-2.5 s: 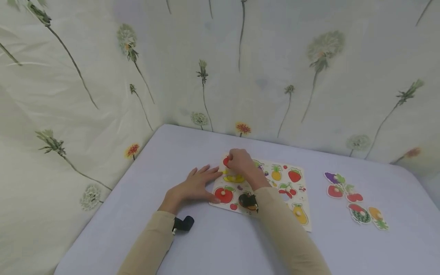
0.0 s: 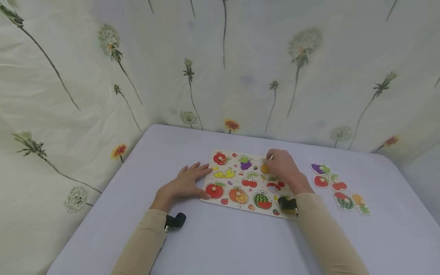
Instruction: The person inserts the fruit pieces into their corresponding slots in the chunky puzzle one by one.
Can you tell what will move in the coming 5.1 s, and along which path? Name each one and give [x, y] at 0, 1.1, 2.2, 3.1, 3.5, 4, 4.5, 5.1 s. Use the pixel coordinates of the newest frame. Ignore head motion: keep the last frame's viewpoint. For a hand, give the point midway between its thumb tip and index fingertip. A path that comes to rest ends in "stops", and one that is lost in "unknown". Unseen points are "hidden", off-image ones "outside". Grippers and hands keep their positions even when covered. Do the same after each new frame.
purple grape puzzle piece: [320, 169] hidden [319, 167] [309, 164] [301, 163] [290, 163] [277, 163] [267, 164]
right hand: [273, 160] [309, 160] [326, 167] [314, 162] [305, 162] [293, 161] [282, 162] [272, 163]

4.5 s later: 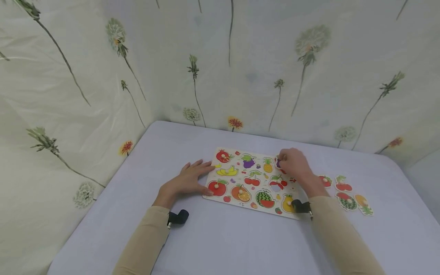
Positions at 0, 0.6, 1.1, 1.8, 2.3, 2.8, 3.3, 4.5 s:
purple grape puzzle piece: [280, 163] [270, 163] [262, 163] [255, 162] [249, 162] stops
right hand: [285, 161] [275, 162] [268, 162] [259, 161] [256, 160] [254, 159] [252, 161] [256, 163]

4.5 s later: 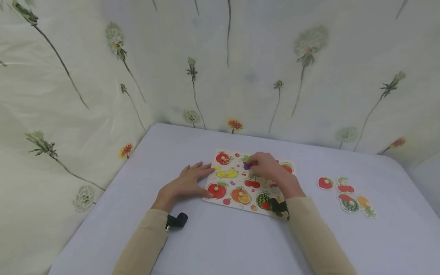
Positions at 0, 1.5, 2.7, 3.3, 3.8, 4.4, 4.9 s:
red strawberry puzzle piece: [325, 183] [325, 183] [325, 183] [325, 183] [325, 181] [324, 179] [314, 173]
right hand: [256, 165] [270, 165] [310, 164] [331, 175] unknown

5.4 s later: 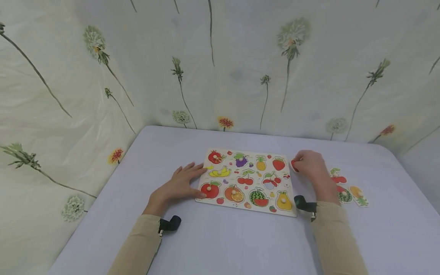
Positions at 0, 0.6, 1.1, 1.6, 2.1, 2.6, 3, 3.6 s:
red strawberry puzzle piece: [296, 165] [286, 163] [280, 163] stops
right hand: [299, 163] [289, 161] [285, 161] [283, 160] [282, 161] [283, 161] [285, 161] [295, 159]

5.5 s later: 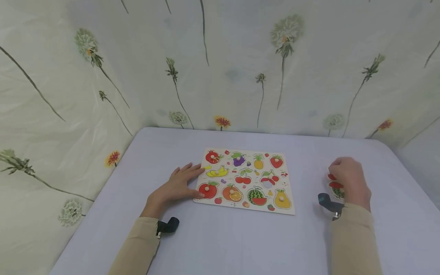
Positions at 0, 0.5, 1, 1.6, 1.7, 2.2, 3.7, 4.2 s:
red cherries puzzle piece: [333, 175] [332, 174] [323, 169] [302, 165] [299, 165] [285, 166] [247, 176] [244, 176]
right hand: [337, 169] [335, 170] [325, 167] [303, 164] [300, 164] [289, 164] [254, 173] [250, 173]

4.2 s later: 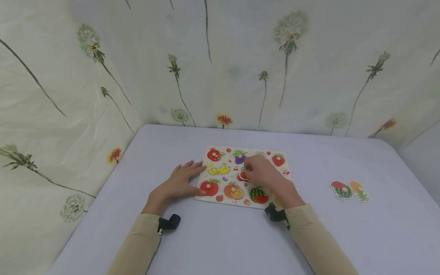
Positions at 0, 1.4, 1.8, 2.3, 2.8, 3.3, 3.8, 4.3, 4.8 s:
right hand: [252, 172] [255, 167] [275, 158] [285, 157] [302, 157] [315, 164] [328, 172] [339, 177] [342, 185]

